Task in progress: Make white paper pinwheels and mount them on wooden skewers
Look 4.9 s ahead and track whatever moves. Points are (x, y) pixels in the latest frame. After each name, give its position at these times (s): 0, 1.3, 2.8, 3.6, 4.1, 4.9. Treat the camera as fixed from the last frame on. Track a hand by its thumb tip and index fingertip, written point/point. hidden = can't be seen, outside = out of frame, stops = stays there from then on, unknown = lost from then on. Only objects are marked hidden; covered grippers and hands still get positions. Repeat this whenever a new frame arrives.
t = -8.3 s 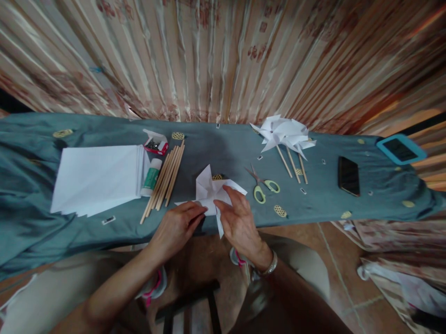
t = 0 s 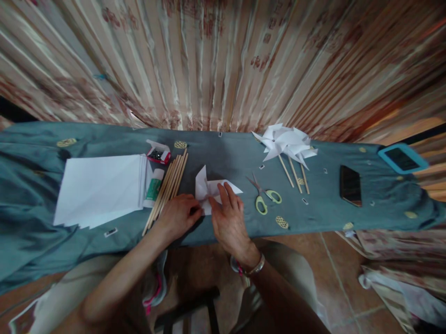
white paper pinwheel: (210, 196) (203, 200) (212, 203) (218, 200) stops
left hand: (200, 209)/(198, 214) (186, 193)/(195, 190) (187, 193)/(183, 174) (206, 206)/(208, 206) (208, 204)/(208, 206) (210, 203)/(208, 203)
right hand: (216, 211)/(208, 198) (212, 205)/(209, 202) (223, 212)/(215, 198) (229, 211)/(221, 198) (230, 212)/(221, 201) (227, 212)/(220, 201)

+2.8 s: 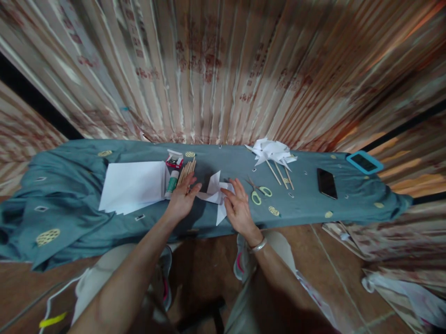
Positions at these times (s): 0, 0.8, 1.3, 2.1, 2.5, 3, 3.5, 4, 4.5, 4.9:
left hand: (200, 184)/(195, 173) (213, 198)/(214, 199) (214, 197)/(214, 199) (216, 196)/(214, 197) (215, 196)/(214, 198) (215, 196)/(214, 197) (212, 186)/(209, 181) (216, 192)/(215, 172) (217, 192)/(216, 172) (220, 192)/(217, 171)

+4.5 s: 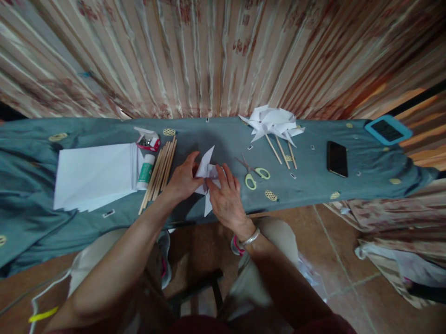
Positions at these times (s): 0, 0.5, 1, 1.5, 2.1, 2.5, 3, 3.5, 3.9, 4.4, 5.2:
white paper pinwheel: (208, 178) (207, 178) (203, 178) (202, 181) (193, 179) (189, 187) (183, 187) (182, 187) (183, 188) (182, 193) (181, 202)
left hand: (201, 179)/(199, 154) (204, 179)/(200, 153) (203, 181)/(199, 159) (202, 183)/(199, 162) (192, 182)/(185, 167) (188, 193)/(182, 178) (184, 192)/(176, 178) (183, 193)/(176, 180) (175, 198)/(178, 184) (171, 206)/(175, 195) (183, 212)/(180, 201)
right hand: (213, 191)/(207, 180) (215, 193)/(206, 180) (215, 195)/(203, 180) (212, 197)/(202, 183) (218, 183)/(245, 150) (188, 195)/(208, 158) (182, 189)/(202, 157) (183, 189)/(197, 161) (184, 190)/(191, 176) (183, 194)/(185, 177) (181, 202)/(183, 191)

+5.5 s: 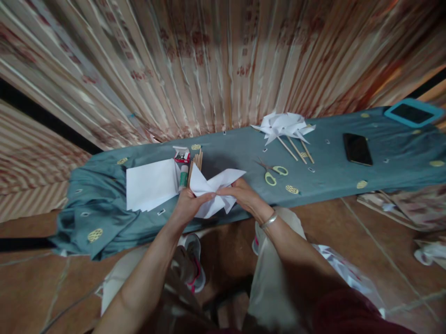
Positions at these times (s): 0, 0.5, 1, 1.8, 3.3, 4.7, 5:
white paper pinwheel: (215, 192) (213, 193) (211, 195) (204, 188) (107, 179) (115, 178) (144, 175)
left hand: (219, 195)/(214, 193) (217, 195)/(211, 192) (212, 197)/(209, 195) (205, 189)/(204, 186) (106, 181)/(105, 177) (114, 178)/(112, 175) (145, 174)/(141, 171)
right hand: (216, 193)/(216, 186) (213, 191)/(212, 186) (211, 197)/(209, 188) (209, 186)/(207, 178) (178, 159)/(179, 159) (186, 159)/(188, 164) (219, 175)/(217, 177)

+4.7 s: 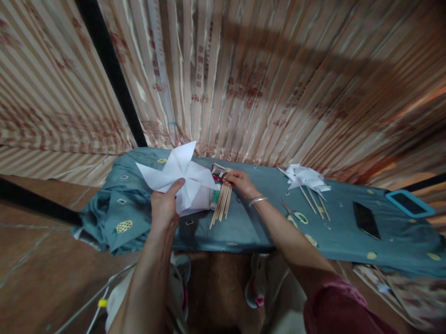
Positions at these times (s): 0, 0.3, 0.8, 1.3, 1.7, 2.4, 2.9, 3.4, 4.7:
white paper pinwheel: (183, 177) (207, 183) (230, 182) (235, 182) (246, 188) (257, 195) (261, 199) (266, 201) (277, 206)
small metal thumbtack: hidden hidden (255, 204) (252, 204) (271, 200) (274, 200) (271, 201) (269, 203) (281, 207)
left hand: (186, 178)/(179, 174) (210, 183)/(203, 179) (234, 183)/(227, 178) (239, 183)/(232, 178) (251, 189)/(243, 188) (261, 196)/(255, 194) (265, 199)/(257, 196) (274, 203)/(266, 198) (282, 208)/(273, 204)
right hand: (224, 177)/(223, 182) (249, 202)/(245, 203) (259, 203)/(253, 201) (253, 204)/(251, 203) (280, 203)/(275, 200) (280, 203)/(277, 200) (273, 204)/(272, 203) (271, 206)/(272, 206) (284, 210)/(282, 209)

